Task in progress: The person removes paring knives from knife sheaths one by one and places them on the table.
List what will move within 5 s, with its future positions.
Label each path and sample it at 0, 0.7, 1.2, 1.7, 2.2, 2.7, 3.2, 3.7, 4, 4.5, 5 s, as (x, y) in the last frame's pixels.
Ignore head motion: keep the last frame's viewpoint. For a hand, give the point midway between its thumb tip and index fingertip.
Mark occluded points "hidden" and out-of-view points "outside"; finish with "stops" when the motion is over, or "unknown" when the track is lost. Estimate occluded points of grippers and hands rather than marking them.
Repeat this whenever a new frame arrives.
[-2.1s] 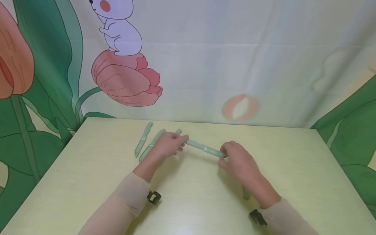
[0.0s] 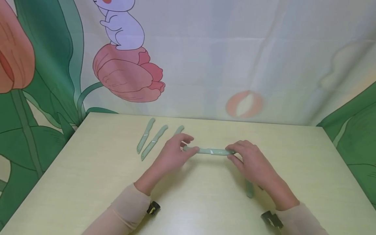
green-handled paring knife with white blade: (206, 151) (203, 153) (204, 154) (204, 155) (205, 158) (209, 162) stops
light green knife sheath: (222, 152) (220, 154) (219, 154) (219, 156) (221, 158) (222, 163) stops
left hand: (191, 141) (195, 149) (194, 150) (194, 151) (195, 154) (199, 158) stops
right hand: (219, 150) (216, 152) (215, 153) (216, 153) (213, 152) (209, 158) (209, 161) stops

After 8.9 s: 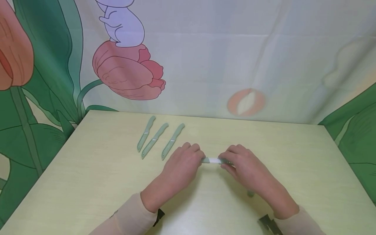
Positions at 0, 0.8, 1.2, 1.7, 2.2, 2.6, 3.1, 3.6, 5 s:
light green knife sheath: (227, 162) (227, 161) (228, 161) (228, 161) (229, 160) (230, 161) (230, 159) (232, 158) (242, 154)
left hand: (195, 156) (194, 156) (194, 155) (193, 155) (192, 155) (191, 154) (190, 153) (187, 153) (198, 154)
right hand: (213, 158) (214, 158) (214, 158) (214, 158) (215, 158) (216, 157) (217, 157) (220, 156) (230, 148)

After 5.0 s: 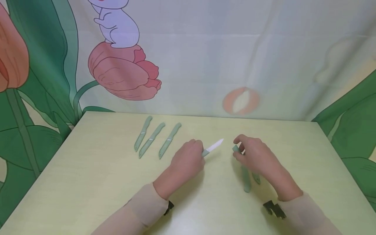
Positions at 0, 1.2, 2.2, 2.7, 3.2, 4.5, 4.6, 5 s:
green-handled paring knife with white blade: (205, 153) (228, 158) (230, 171) (230, 178) (230, 179) (226, 180) stops
light green knife sheath: (237, 151) (235, 159) (233, 162) hidden hidden hidden hidden hidden
left hand: (194, 152) (213, 158) (218, 159) (219, 159) (217, 159) (183, 140) (180, 136) (173, 129)
right hand: (225, 145) (224, 154) (224, 158) (226, 156) (224, 155) (203, 145) (201, 145) (195, 146)

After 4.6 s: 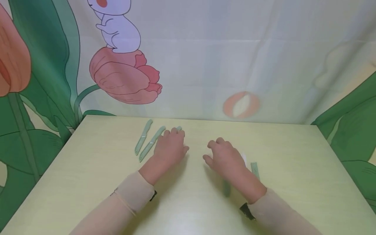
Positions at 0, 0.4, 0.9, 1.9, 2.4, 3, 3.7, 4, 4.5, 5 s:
green-handled paring knife with white blade: (179, 129) (179, 129) hidden hidden hidden (186, 151) (192, 144) (195, 145) (206, 144) (210, 148)
light green knife sheath: hidden hidden hidden (174, 159) (186, 157) (188, 158) (196, 152) (200, 152) (210, 150) (215, 152)
left hand: (181, 140) (173, 133) (175, 128) (175, 128) (176, 131) (177, 132) (179, 129) (179, 128) (179, 131) (182, 139)
right hand: (201, 149) (196, 149) (195, 151) (191, 153) (186, 160) (190, 160) (198, 155) (201, 154) (208, 153) (215, 151)

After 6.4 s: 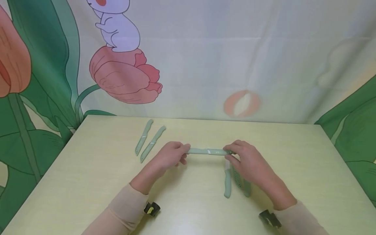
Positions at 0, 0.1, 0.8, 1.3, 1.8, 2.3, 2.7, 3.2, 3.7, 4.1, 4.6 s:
green-handled paring knife with white blade: (203, 151) (202, 151) (202, 151) (202, 153) (202, 153) (203, 153) (203, 153) (204, 155) (208, 160) stops
light green knife sheath: (220, 152) (219, 152) (219, 152) (218, 153) (218, 153) (218, 153) (218, 154) (219, 156) (221, 160) stops
left hand: (185, 147) (185, 147) (190, 140) (194, 146) (194, 149) (194, 150) (194, 151) (195, 153) (198, 156) stops
right hand: (217, 150) (216, 151) (216, 151) (215, 152) (215, 152) (214, 151) (214, 152) (212, 150) (208, 156) (208, 159) (208, 159)

